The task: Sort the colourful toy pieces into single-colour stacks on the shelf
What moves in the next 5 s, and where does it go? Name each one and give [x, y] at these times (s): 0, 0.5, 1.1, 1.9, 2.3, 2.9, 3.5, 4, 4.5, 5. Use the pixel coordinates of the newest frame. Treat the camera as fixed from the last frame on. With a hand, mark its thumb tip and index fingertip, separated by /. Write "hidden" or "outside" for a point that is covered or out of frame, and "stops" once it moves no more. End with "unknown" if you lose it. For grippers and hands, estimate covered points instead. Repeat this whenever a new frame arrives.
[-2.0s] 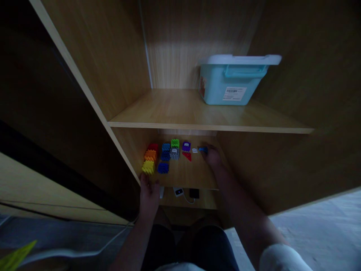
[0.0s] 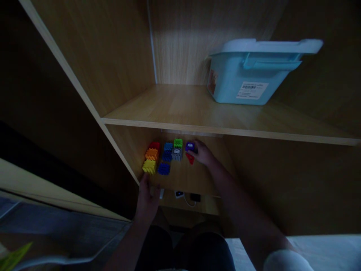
purple toy piece stack: [191, 147] [193, 145] [199, 148] [198, 153] [206, 154] [206, 154] hidden hidden hidden hidden
grey toy piece stack: [177, 154] [177, 154] [177, 154] [177, 154] [176, 153] [180, 153] [197, 146] [182, 155] stops
right hand: [189, 151]/[190, 143] [190, 151]/[190, 144] [196, 151]/[197, 145] [198, 154]/[197, 148] [175, 159]/[173, 148] [178, 160]/[178, 149] [192, 146]/[196, 144] [192, 145]/[193, 142] [178, 154]/[172, 142] [182, 145]/[182, 137]

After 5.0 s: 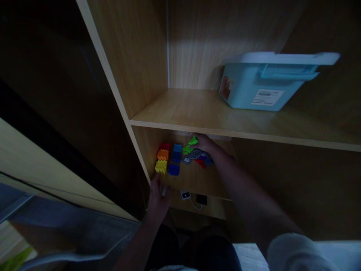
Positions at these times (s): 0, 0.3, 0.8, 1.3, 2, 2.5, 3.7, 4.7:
green toy piece stack: [193, 141] [202, 142] [214, 151] stops
light blue square toy piece stack: [177, 148] [177, 148] [177, 148] [177, 148] [180, 144] [203, 144] hidden hidden
dark blue toy piece stack: [176, 157] [176, 157] [176, 157] [176, 157] [176, 157] [176, 157] [193, 151] [211, 152]
right hand: [191, 147]/[191, 139] [198, 150]/[199, 141] [206, 150]/[209, 143] [180, 150]/[176, 146] [180, 149]/[180, 143] [202, 147]/[202, 143] [189, 154]/[191, 149] [174, 176]/[171, 167]

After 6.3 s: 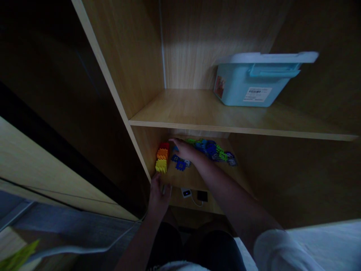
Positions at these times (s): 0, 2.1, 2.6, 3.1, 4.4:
red toy piece stack: [164, 145] [181, 149] [190, 143] [204, 138] [199, 145]
orange toy piece stack: [162, 154] [175, 150] [177, 152] [177, 151] [174, 150]
yellow toy piece stack: [161, 166] [170, 153] [171, 152] [171, 151] hidden
left hand: [168, 184]/[161, 174] [177, 157]/[169, 148] [179, 157]/[172, 148] [181, 156]/[172, 148] [175, 155]/[172, 148]
right hand: [175, 151]/[169, 141] [181, 158]/[176, 149] [190, 150]/[186, 141] [200, 146]/[199, 139] unknown

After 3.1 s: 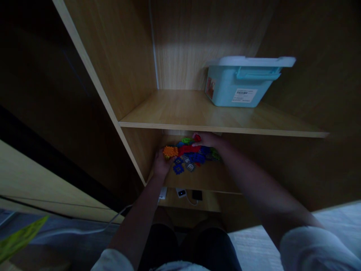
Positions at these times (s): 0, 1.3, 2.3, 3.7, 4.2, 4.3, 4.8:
red toy piece stack: [196, 139] [189, 146] [189, 146] hidden hidden hidden hidden
orange toy piece stack: [171, 151] [168, 151] [199, 133] [195, 146] [195, 146] [195, 146] hidden
yellow toy piece stack: [165, 152] hidden [165, 152] [167, 152] [175, 150] [177, 150] [185, 148]
left hand: [175, 157]/[166, 149] [169, 156]/[165, 149] [168, 155]/[165, 149] [170, 152]/[167, 148] [159, 151]/[162, 151] [159, 151]/[161, 151] [169, 152]/[169, 152]

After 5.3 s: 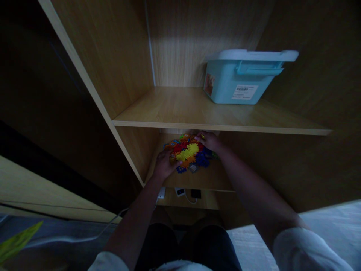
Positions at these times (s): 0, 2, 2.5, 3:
right hand: [195, 137]/[197, 137] [204, 152]/[206, 148] [201, 155]/[200, 151] [198, 159]/[195, 156]

